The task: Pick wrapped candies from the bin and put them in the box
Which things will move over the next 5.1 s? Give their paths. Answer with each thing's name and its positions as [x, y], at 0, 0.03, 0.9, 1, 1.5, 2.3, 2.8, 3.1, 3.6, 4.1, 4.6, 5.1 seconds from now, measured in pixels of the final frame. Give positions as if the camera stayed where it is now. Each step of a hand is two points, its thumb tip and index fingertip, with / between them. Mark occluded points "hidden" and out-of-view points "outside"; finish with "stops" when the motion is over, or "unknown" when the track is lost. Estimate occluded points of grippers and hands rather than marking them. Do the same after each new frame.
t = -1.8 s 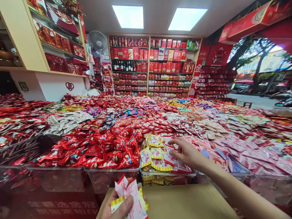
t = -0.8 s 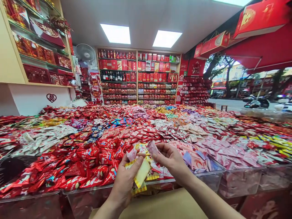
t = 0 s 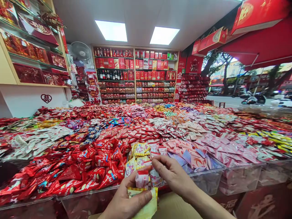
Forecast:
pink and white candy packet: [155, 173] [157, 175] [165, 141] [166, 143] [162, 150] [162, 153] hidden hidden hidden hidden hidden hidden
pink and white candy packet: [142, 179] [145, 181] [136, 167] [136, 166] [137, 169] [140, 170] [150, 182] [148, 180] [146, 169] [148, 169] [156, 145] [155, 148]
yellow candy packet: [146, 206] [148, 207] [140, 191] [140, 190] [142, 192] [144, 196] [150, 208] [149, 207] [138, 196] [142, 200] stops
left hand: [152, 190]/[148, 170] [153, 191]/[149, 172] [146, 173]/[144, 166] [145, 172]/[143, 166] [147, 175]/[143, 167] [149, 178]/[145, 168] [158, 194]/[160, 181] [152, 189]/[151, 176] [141, 174]/[141, 161] [146, 181]/[144, 177] [145, 179]/[146, 175] [148, 182]/[150, 181]
right hand: [153, 163]/[149, 166] [153, 164]/[149, 167] [169, 144]/[170, 143] [169, 142]/[171, 144] [165, 150]/[168, 153] [162, 160]/[169, 161] [149, 189]/[148, 181] [151, 179]/[154, 174] [158, 181]/[157, 179] [156, 172]/[159, 157] [159, 140]/[155, 135] [156, 142]/[153, 139]

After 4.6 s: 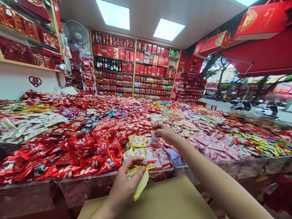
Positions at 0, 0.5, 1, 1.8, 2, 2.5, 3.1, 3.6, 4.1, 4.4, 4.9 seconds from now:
yellow candy packet: [141, 182] [141, 184] [140, 177] [149, 166] [149, 160] [145, 163] [144, 134] hidden hidden hidden hidden
yellow candy packet: hidden hidden hidden hidden [129, 175] [128, 172] [122, 171] [127, 151] [138, 136] [132, 143] [137, 142]
yellow candy packet: hidden hidden hidden hidden hidden hidden [125, 179] [121, 174] [116, 168] [115, 170] [121, 167]
left hand: [144, 167]/[145, 163] [146, 169]/[147, 169] [142, 163]/[141, 160] [143, 173]/[147, 172] [139, 171]/[141, 163] [141, 166]/[134, 156] [127, 155]/[124, 150] [125, 151]/[122, 146] [117, 151]/[113, 146] [119, 152]/[116, 148] [113, 148]/[120, 147]
right hand: [157, 134]/[153, 129] [153, 135]/[151, 133] [148, 164]/[149, 162] [154, 168]/[151, 166] [158, 168]/[156, 164] [154, 165]/[153, 151] [144, 130]/[143, 130] [135, 145]/[134, 141] [144, 133]/[143, 134] [137, 139]/[137, 141] [123, 169]/[124, 171]

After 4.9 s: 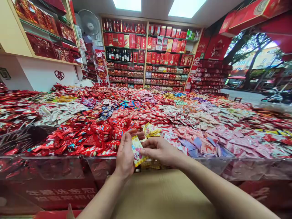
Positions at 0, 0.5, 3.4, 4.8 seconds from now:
yellow candy packet: [137, 151] [164, 132] hidden hidden
left hand: [129, 134]/[136, 132] [141, 139]/[141, 134] unknown
right hand: [140, 153]/[140, 155] [166, 129]/[168, 129] [185, 151]/[183, 148] [178, 141]/[183, 143]

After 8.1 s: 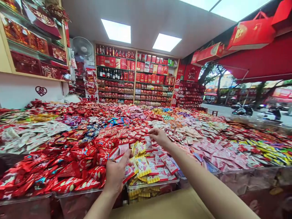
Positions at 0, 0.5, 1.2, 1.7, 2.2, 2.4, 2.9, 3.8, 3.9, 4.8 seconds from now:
red-edged white candy packet: [121, 150] [122, 150] [150, 156] [149, 153] [158, 148] [159, 149] [160, 154] [158, 148] [158, 148] hidden
red-edged white candy packet: [129, 172] [129, 170] [138, 188] [129, 164] [128, 164] [130, 167] [132, 169] [137, 179] [138, 179] [157, 148]
red-edged white candy packet: hidden hidden [135, 162] hidden hidden hidden hidden [125, 161] [127, 162] [129, 166]
left hand: [131, 150]/[131, 152] [132, 151]/[132, 152] [145, 159]/[148, 157] [146, 163]/[142, 161] [141, 161]/[139, 159] [144, 163]/[142, 162] [144, 165]/[143, 165] [133, 155]/[136, 157] [133, 155]/[137, 158] [131, 160]/[135, 159]
right hand: [150, 135]/[149, 134] [148, 140]/[147, 142] [157, 152]/[157, 153] [154, 155]/[154, 156] [163, 145]/[167, 149] [163, 146]/[167, 150] [160, 150]/[160, 150] [138, 182]/[141, 181] [138, 183]/[142, 183] [160, 150]/[161, 148]

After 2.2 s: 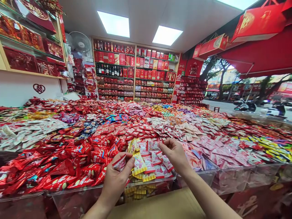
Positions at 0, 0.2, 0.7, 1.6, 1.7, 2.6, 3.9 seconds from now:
red-edged white candy packet: [153, 146] [155, 147] [155, 152] [153, 146] [153, 146] hidden hidden
red-edged white candy packet: [120, 163] [123, 166] [125, 167] [129, 179] [131, 179] [153, 145] [152, 147]
red-edged white candy packet: hidden hidden hidden [117, 160] [119, 161] [122, 164] [164, 141]
left hand: [134, 159]/[133, 158] [137, 161]/[136, 160] [138, 164]/[137, 163] [125, 153]/[129, 155] [126, 154]/[131, 157] [125, 158]/[129, 157] [151, 180]/[157, 178]
right hand: [159, 143]/[163, 147] [158, 144]/[163, 148] [156, 148]/[156, 148] [131, 182]/[135, 179] [131, 183]/[135, 182] [156, 148]/[158, 146] [165, 134]/[165, 137]

